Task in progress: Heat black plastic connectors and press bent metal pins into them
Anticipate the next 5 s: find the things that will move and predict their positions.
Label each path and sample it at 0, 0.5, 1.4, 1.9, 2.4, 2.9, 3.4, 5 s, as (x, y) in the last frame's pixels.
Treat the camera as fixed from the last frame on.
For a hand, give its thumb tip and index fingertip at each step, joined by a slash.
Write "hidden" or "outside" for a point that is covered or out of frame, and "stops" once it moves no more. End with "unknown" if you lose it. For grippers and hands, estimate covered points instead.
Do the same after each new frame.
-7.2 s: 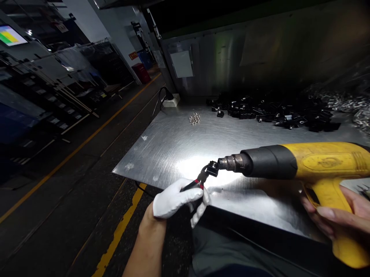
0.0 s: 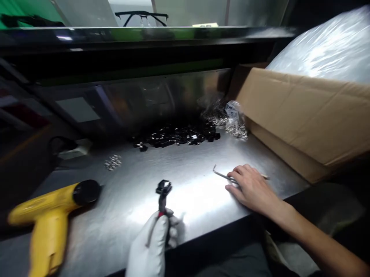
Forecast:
red and black pliers: (161, 212) (155, 239) (152, 233) (153, 235) (146, 236) (140, 234) (143, 253) (144, 258)
black plastic connector: (164, 187) (162, 209) (159, 206) (161, 208) (154, 209) (144, 208) (143, 226) (141, 234)
bent metal rod tool: (224, 176) (205, 180) (181, 196) (181, 201) (173, 203) (163, 204) (162, 222) (163, 233)
left hand: (172, 214)/(175, 218) (157, 241)/(167, 242) (158, 233)/(164, 239) (159, 238)/(162, 244) (150, 240)/(157, 245) (142, 237)/(153, 261) (141, 257)/(161, 257) (146, 265)/(163, 269)
right hand: (231, 184)/(231, 178) (211, 187)/(207, 181) (187, 204)/(176, 195) (188, 204)/(187, 218) (177, 207)/(171, 215) (162, 211)/(153, 201) (157, 232)/(150, 222) (154, 256)/(147, 235)

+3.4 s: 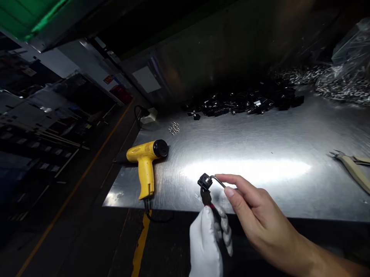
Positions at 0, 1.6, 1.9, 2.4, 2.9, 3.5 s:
red and black pliers: (208, 202) (207, 205) (207, 206) (207, 209) (214, 219) (214, 216)
black plastic connector: (205, 182) (203, 186) (202, 187) (206, 188) (218, 199) (219, 197)
bent metal rod tool: (220, 182) (214, 194) (213, 194) (218, 194) (232, 199) (233, 194)
left hand: (209, 206)/(221, 210) (210, 212)/(225, 220) (210, 213)/(224, 224) (208, 216)/(223, 228) (216, 226)/(220, 245) (215, 223)/(215, 240)
right hand: (227, 193)/(216, 181) (219, 209)/(212, 191) (217, 210)/(211, 191) (224, 211)/(215, 192) (240, 211)/(227, 192) (240, 199)/(227, 191)

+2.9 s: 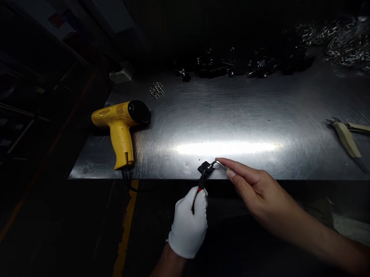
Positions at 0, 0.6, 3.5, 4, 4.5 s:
red and black pliers: (200, 187) (200, 184) (189, 180) (239, 195) (368, 205)
black plastic connector: (205, 168) (207, 166) (189, 168) (244, 173) hidden
bent metal rod tool: (223, 165) (224, 161) (142, 89) (252, 75) outside
left hand: (202, 192)/(204, 209) (201, 190)/(200, 205) (195, 151)/(197, 145) (247, 199)/(251, 202) outside
right hand: (230, 177)/(217, 159) (231, 165)/(217, 158) (146, 94)/(149, 89) (242, 88)/(234, 83) outside/(353, 108)

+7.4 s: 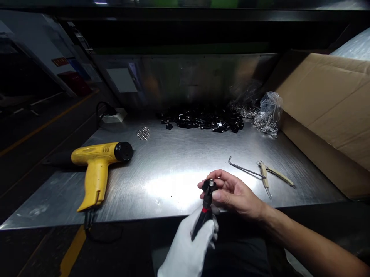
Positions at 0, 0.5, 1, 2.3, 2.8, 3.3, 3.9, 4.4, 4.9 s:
yellow heat gun: (96, 155) (96, 155) (96, 155) (157, 145) (190, 154) (219, 162) (206, 158) stops
red and black pliers: (205, 209) (192, 217) (187, 220) outside (121, 243) (143, 230) stops
black plastic connector: (209, 185) (195, 192) (189, 195) (58, 242) (130, 221) (150, 213) (151, 216) stops
left hand: (216, 217)/(219, 227) (203, 226)/(208, 215) (197, 229)/(201, 218) (71, 272)/(79, 255) (121, 266)/(145, 244) (141, 248)/(158, 235) (135, 249)/(155, 237) (134, 247)/(154, 235) (135, 246)/(153, 236)
right hand: (213, 196)/(209, 181) (197, 202)/(194, 188) (189, 205)/(187, 191) (143, 183)/(155, 174) unknown

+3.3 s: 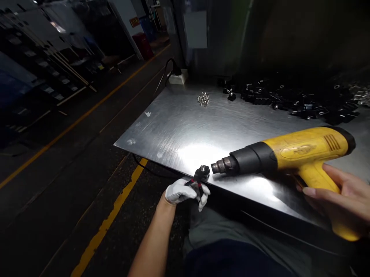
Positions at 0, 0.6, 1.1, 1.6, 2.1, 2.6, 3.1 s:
yellow heat gun: (295, 152) (273, 140) (272, 140) (272, 139) (274, 140) (278, 140) (277, 140)
left hand: (195, 196)/(208, 193) (190, 194)/(205, 193) (190, 192)/(205, 191) (190, 191)/(203, 191) (189, 192)/(203, 193) stops
right hand: (306, 195)/(301, 181) (291, 174)/(293, 171) (287, 174)/(289, 165) (287, 171)/(287, 164) (289, 175)/(290, 166) (294, 178)/(291, 166) (295, 179)/(291, 165)

